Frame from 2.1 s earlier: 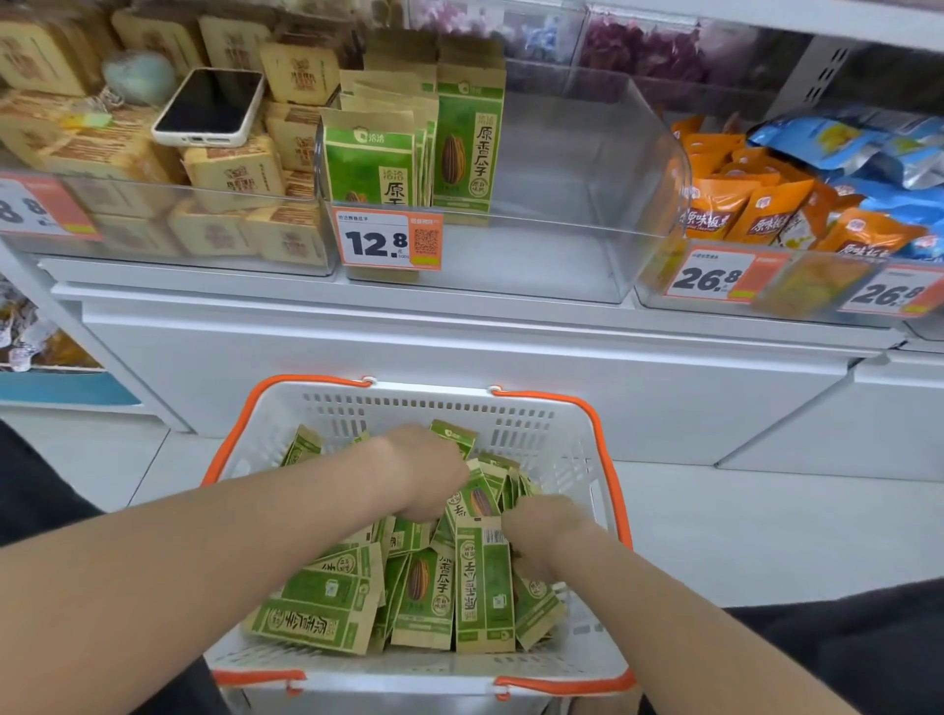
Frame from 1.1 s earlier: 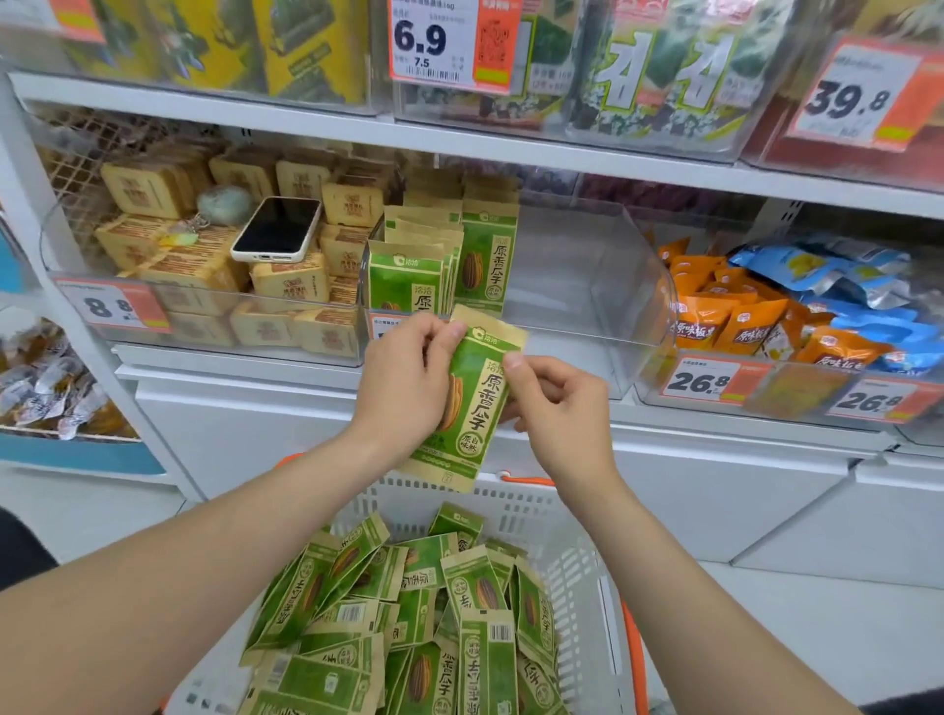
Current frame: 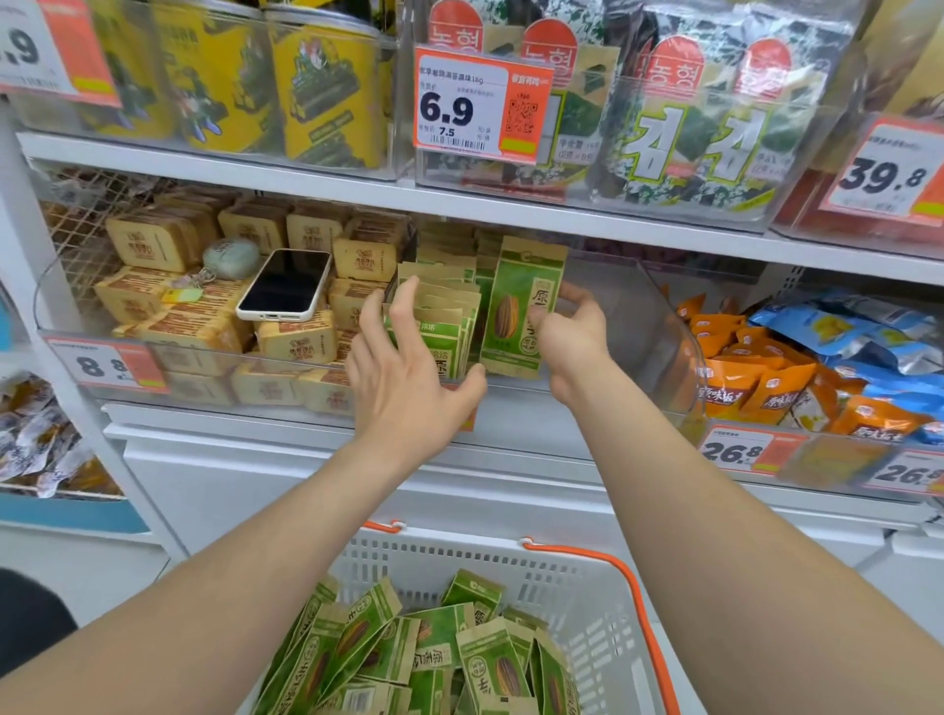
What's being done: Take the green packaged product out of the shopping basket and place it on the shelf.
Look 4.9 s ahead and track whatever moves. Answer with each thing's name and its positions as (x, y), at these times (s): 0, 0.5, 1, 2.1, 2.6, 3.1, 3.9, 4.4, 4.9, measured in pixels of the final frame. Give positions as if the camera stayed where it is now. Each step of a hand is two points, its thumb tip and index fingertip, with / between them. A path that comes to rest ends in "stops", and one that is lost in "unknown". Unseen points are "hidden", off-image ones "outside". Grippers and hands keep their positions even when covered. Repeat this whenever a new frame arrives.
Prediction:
green sunflower seed packet: (521, 308) (500, 316) (497, 320) (497, 320) (497, 320) (497, 320) (497, 320) hidden hidden
green sunflower seed packet: (509, 706) (509, 706) (509, 706) outside (496, 590) (470, 543) (564, 318) (512, 324) (504, 327)
left hand: (478, 370)/(410, 284) (478, 369)/(412, 286) (454, 378)/(435, 334) (459, 644)/(461, 648) (457, 642)/(491, 563) (469, 478)/(451, 497) (455, 363)/(430, 292) (472, 374)/(421, 267) (465, 373)/(451, 292)
right hand: (534, 311)/(554, 291) (514, 328)/(542, 313) (526, 339)/(528, 336) outside/(494, 698) (512, 573)/(504, 583) (498, 497)/(479, 502) (583, 314)/(601, 284) (535, 320)/(545, 306) (535, 328)/(529, 314)

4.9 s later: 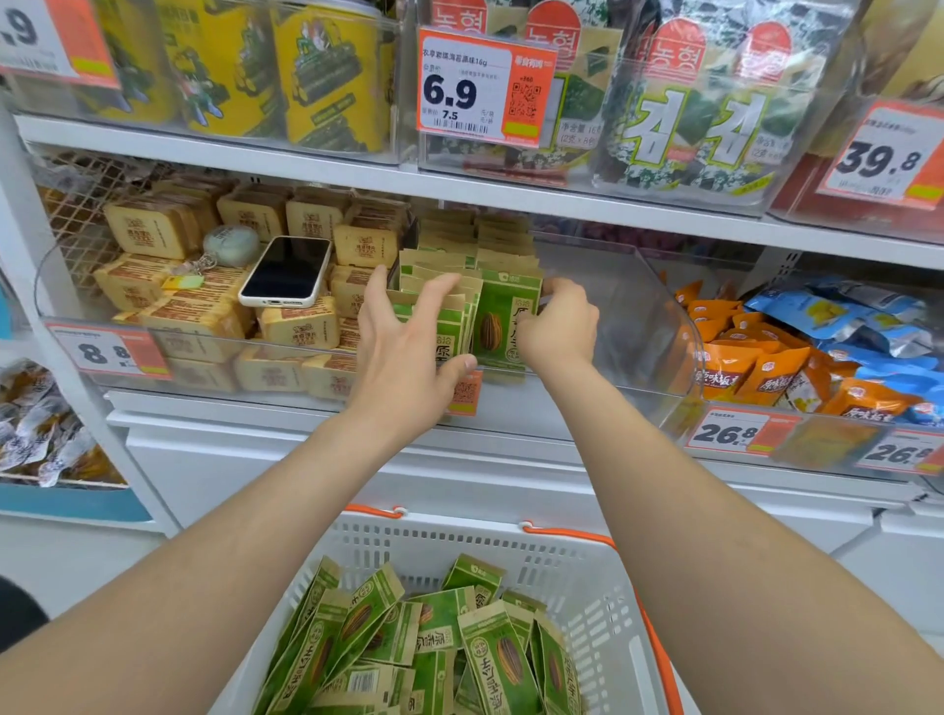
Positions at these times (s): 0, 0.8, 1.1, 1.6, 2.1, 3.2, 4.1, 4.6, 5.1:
green sunflower seed packet: (501, 659) (501, 659) (501, 659) (492, 681) outside (512, 412) (510, 329) (504, 321) (500, 320)
left hand: (468, 357)/(455, 276) (472, 373)/(458, 359) (454, 535)/(439, 532) (452, 604)/(449, 606) (449, 605)/(447, 608) (480, 375)/(466, 400) (471, 356)/(412, 275) (473, 356)/(402, 269) (470, 360)/(435, 267)
right hand: (537, 313)/(531, 299) (527, 350)/(522, 334) (491, 508)/(481, 512) (518, 693)/(516, 616) outside/(473, 642) (516, 398)/(524, 389) (516, 345)/(549, 315) (470, 341)/(495, 336) (487, 334)/(500, 340)

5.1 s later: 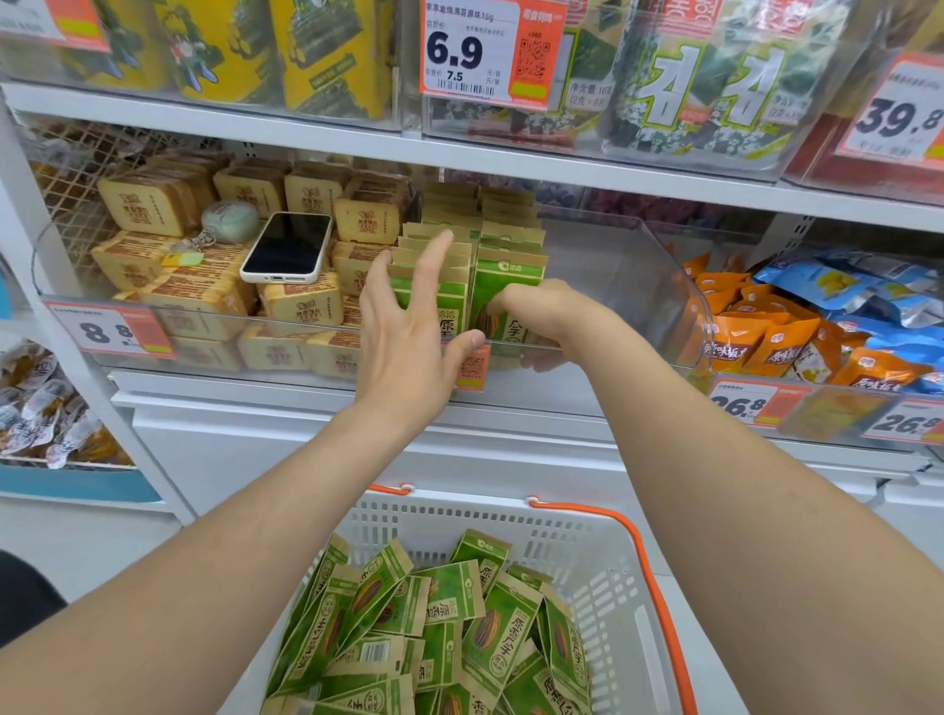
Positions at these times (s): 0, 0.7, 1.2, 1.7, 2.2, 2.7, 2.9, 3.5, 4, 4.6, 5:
green sunflower seed packet: (481, 556) (481, 556) (481, 556) (471, 569) (473, 495) (515, 365) (566, 267) (519, 303) (504, 298) (510, 307) (510, 307)
left hand: (477, 334)/(440, 239) (462, 451)/(459, 443) (422, 539)/(438, 540) (414, 537)/(438, 535) (471, 434)/(473, 459) (452, 313)/(468, 339) (448, 327)/(440, 284) (472, 335)/(399, 247) (470, 336)/(395, 244) (469, 374)/(463, 381) (393, 528)/(390, 537)
right hand: (493, 309)/(506, 315) (508, 436)/(515, 438) (499, 606)/(490, 547) (505, 596)/(479, 589) (508, 446)/(504, 440) (541, 320)/(529, 334) (613, 247)/(611, 244) (510, 321)/(553, 284) (501, 324)/(554, 279) (544, 322)/(556, 305) (470, 520)/(454, 520)

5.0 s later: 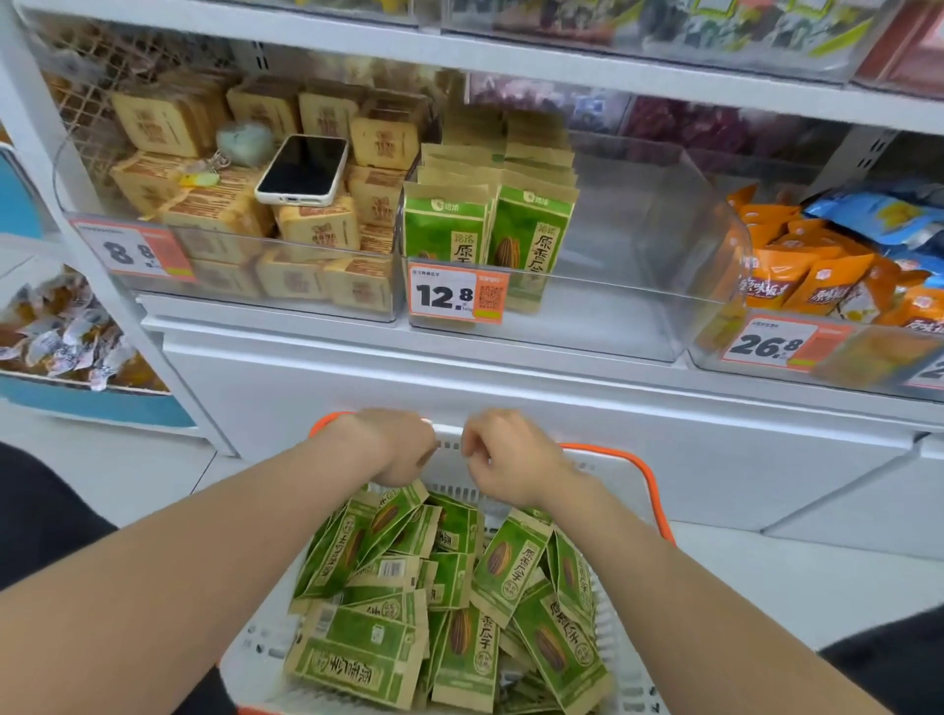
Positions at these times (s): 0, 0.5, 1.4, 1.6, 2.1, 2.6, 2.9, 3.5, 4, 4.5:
green sunflower seed packet: (457, 526) (457, 526) (519, 291) (549, 238) (535, 241) (524, 239) (526, 245) stops
left hand: (408, 458)/(405, 466) (403, 461)/(421, 465) (489, 228)/(492, 263) (497, 209)/(491, 218) (481, 257)/(427, 167) (480, 260)/(431, 171) (478, 262)/(430, 176) (445, 398)/(455, 397) (411, 498)/(412, 499) (423, 486)/(436, 484)
right hand: (483, 453)/(467, 453) (482, 542)/(475, 541) (541, 275)/(551, 266) (571, 230)/(590, 222) (553, 232)/(576, 226) (530, 246)/(576, 222) (539, 254)/(578, 226) (523, 361)/(501, 364) (484, 576)/(463, 574) (480, 548)/(470, 539)

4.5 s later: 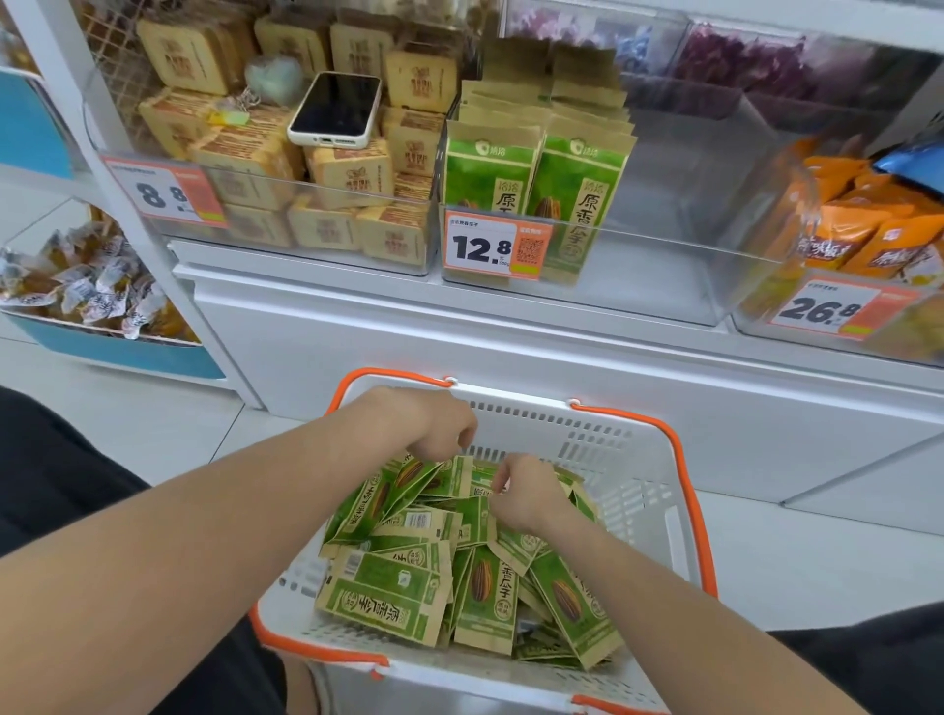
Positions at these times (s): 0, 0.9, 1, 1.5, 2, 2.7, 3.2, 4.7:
green sunflower seed packet: (472, 519) (493, 422) (513, 377) (573, 229) (599, 169) (580, 186) (580, 187) (569, 194)
left hand: (453, 440)/(465, 439) (506, 354)/(488, 384) (505, 303)/(503, 343) (506, 147)/(506, 199) (527, 226)/(519, 120) (528, 228)/(520, 124) (528, 225)/(510, 121) (390, 436)/(418, 432)
right hand: (505, 502)/(495, 494) (537, 386)/(524, 367) (558, 339)/(549, 325) (574, 195)/(597, 170) (605, 172)/(624, 144) (570, 209)/(667, 140) (580, 206)/(592, 240) (440, 485)/(430, 448)

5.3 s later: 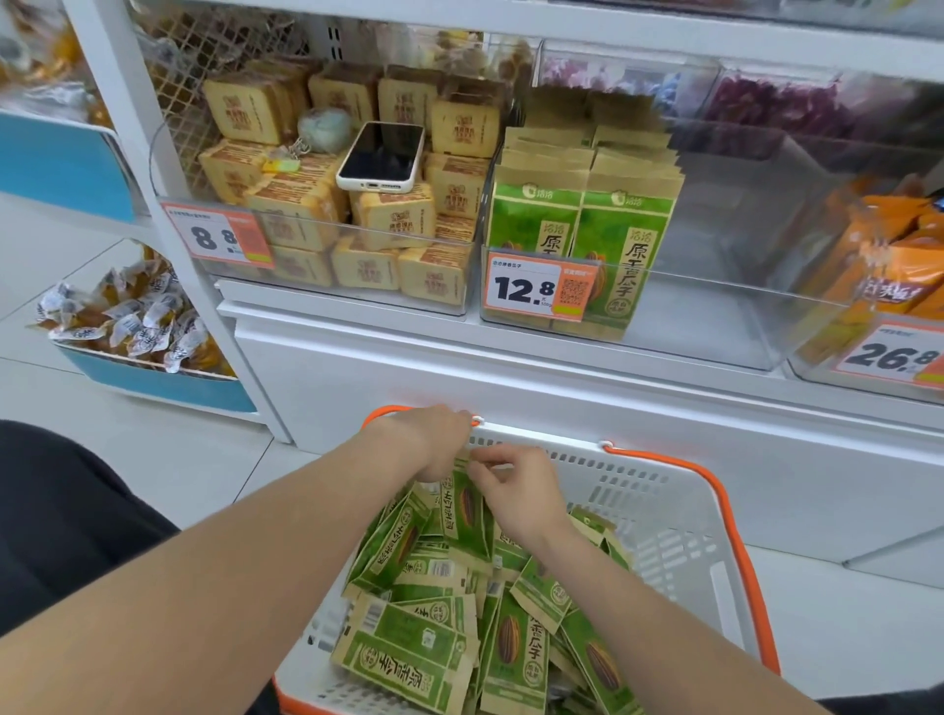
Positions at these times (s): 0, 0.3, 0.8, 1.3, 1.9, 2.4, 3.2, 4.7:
green sunflower seed packet: (466, 516) (518, 497) (620, 363) (746, 268) (762, 154) (673, 201) (673, 206) (683, 202)
left hand: (436, 449)/(463, 419) (506, 450)/(485, 450) (534, 324)/(549, 276) (579, 239)/(579, 271) (558, 256)/(576, 168) (555, 249)/(579, 155) (581, 245)/(484, 129) (547, 221)/(555, 167)
right hand: (482, 464)/(473, 453) (522, 436)/(526, 418) (598, 353)/(610, 344) (657, 271)/(696, 230) (687, 206)/(722, 159) (630, 235)/(658, 200) (601, 258)/(598, 222) (620, 185)/(622, 191)

